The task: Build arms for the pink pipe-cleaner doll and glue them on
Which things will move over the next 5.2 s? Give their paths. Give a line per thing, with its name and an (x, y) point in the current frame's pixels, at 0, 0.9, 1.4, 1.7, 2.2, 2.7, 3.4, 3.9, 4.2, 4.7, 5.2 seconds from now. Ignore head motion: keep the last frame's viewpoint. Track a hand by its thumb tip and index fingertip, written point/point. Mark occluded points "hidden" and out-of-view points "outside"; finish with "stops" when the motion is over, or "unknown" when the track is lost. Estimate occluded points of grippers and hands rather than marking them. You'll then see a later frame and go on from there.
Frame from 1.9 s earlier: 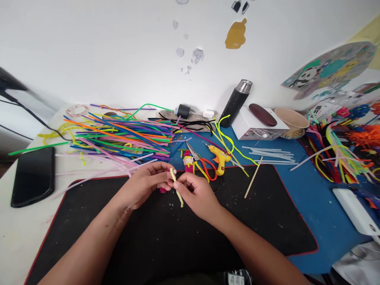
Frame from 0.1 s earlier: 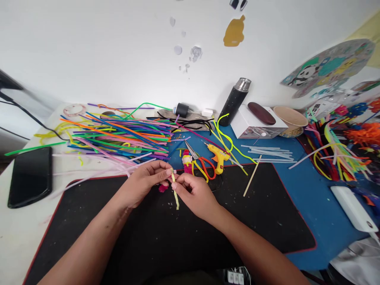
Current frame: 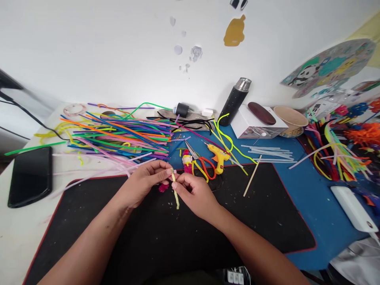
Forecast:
pale yellow pipe cleaner with pink sleeve (doll arm): (175, 188) (172, 187) (173, 186) (173, 184) (174, 186) (177, 186) (178, 189) (180, 184) (181, 182) (179, 184) (176, 181)
left hand: (176, 172)/(172, 172) (174, 171)/(172, 173) (174, 172)/(171, 177) (175, 175)/(171, 181) (177, 180)/(173, 186) (178, 182)/(177, 187) (180, 183)/(182, 179) (179, 193)/(182, 175) (180, 185)/(181, 177) (180, 179)/(181, 176) (177, 174)/(178, 172)
right hand: (173, 184)/(176, 191) (171, 185)/(174, 191) (172, 185)/(176, 191) (174, 188)/(177, 193) (176, 191)/(179, 191) (178, 189)/(176, 178) (180, 191)/(177, 186) (182, 189)/(179, 183) (182, 187)/(180, 181) (180, 184)/(180, 180) (176, 185)/(177, 186)

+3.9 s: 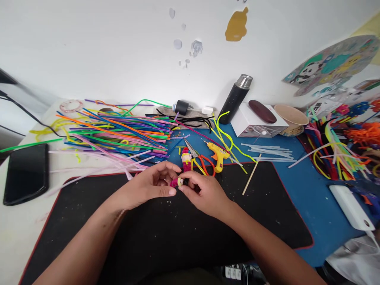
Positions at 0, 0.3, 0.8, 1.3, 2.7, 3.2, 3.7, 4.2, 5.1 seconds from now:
pale yellow pipe cleaner with pink sleeve (doll arm): (179, 182) (179, 181) (178, 183) (175, 179) (176, 178) (175, 178) (174, 176) (173, 179) (179, 180)
left hand: (178, 191)/(181, 173) (179, 183)/(180, 175) (179, 177)/(180, 175) (176, 172)/(177, 171) (178, 171)/(176, 171) (177, 172)/(178, 174) (176, 169)/(175, 170) (175, 171)/(175, 171) (181, 174)/(181, 176)
right hand: (181, 187)/(178, 182) (181, 185)/(178, 179) (179, 182)/(179, 178) (175, 184)/(176, 185) (172, 183)/(175, 188) (172, 184)/(175, 191) (173, 181)/(175, 184) (176, 175)/(175, 176) (176, 177)/(179, 180)

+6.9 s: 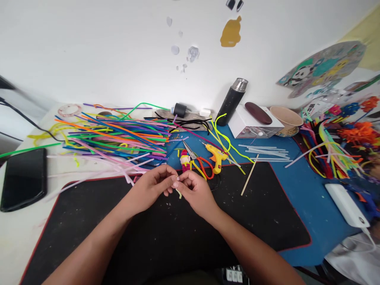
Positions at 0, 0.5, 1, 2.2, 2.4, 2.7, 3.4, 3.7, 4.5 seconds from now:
pale yellow pipe cleaner with pink sleeve (doll arm): (178, 190) (176, 186) (174, 187) (175, 187) (175, 185) (174, 184) stops
right hand: (174, 183)/(178, 185) (174, 183)/(177, 184) (174, 183)/(176, 183) (172, 186)/(176, 188) (173, 186)/(176, 189) stops

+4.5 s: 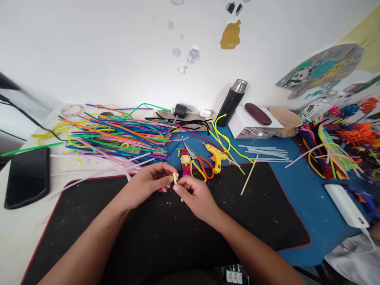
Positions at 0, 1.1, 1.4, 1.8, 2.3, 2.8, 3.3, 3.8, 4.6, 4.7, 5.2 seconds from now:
pale yellow pipe cleaner with pink sleeve (doll arm): (175, 180) (175, 183) (171, 179) (170, 176) (169, 176) (167, 176) (167, 175) (166, 173) (162, 166) (161, 164) (164, 174)
scissors with red and yellow handles: (197, 160) (197, 160) (197, 160) (197, 160) (195, 160) (193, 159) (194, 159) (193, 161) (190, 173) (192, 177) (193, 194)
left hand: (177, 178)/(176, 175) (178, 176)/(175, 176) (174, 170)/(170, 169) (172, 167)/(167, 167) (169, 165)/(166, 165) (167, 165)/(165, 165) (167, 165)/(165, 165) (166, 164)/(165, 164) (160, 157)/(160, 159) (160, 156)/(159, 158) (164, 163)/(163, 163)
right hand: (174, 186)/(176, 191) (174, 187)/(174, 190) (181, 183)/(178, 185) (197, 173)/(195, 171) (198, 171)/(198, 161) (201, 170)/(199, 163) (202, 170)/(199, 164) (195, 171)/(196, 166) (202, 177)/(192, 169) (207, 181)/(190, 173) (212, 198)/(184, 187)

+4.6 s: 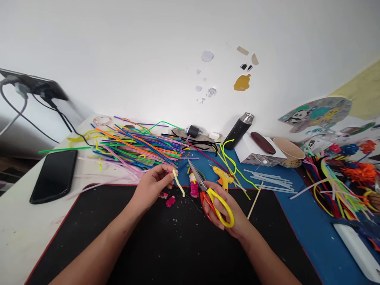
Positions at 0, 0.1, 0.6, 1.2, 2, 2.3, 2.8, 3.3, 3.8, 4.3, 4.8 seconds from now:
pale yellow pipe cleaner with pink sleeve (doll arm): (177, 180) (176, 179) (177, 188) (171, 194) (170, 195) (170, 196) (172, 195) (172, 194) (172, 195) (171, 196) (170, 198)
scissors with red and yellow handles: (205, 191) (207, 194) (208, 210) (202, 230) (201, 223) (201, 222) stops
left hand: (177, 172)/(175, 174) (177, 171)/(174, 173) (179, 178)/(177, 178) (177, 183)/(174, 181) (177, 185)/(174, 184) (177, 186)/(174, 184) (178, 189)/(174, 184) stops
right hand: (214, 196)/(203, 187) (219, 201)/(201, 191) (223, 218)/(194, 204) (218, 233)/(182, 233) (213, 226)/(183, 225) (213, 225)/(184, 225) (210, 219)/(182, 221) (205, 216)/(182, 223) (204, 213)/(184, 226) (202, 215)/(183, 226) (197, 220)/(185, 231)

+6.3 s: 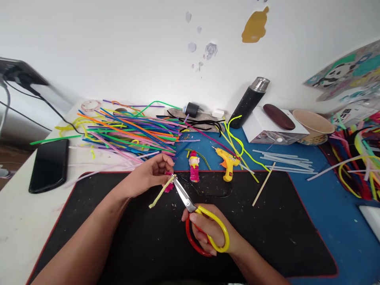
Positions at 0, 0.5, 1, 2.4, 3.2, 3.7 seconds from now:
right hand: (190, 213)/(183, 223) (191, 212)/(184, 222) (191, 213)/(184, 220) (203, 231)/(175, 221) (193, 204)/(180, 226) (187, 210)/(183, 228)

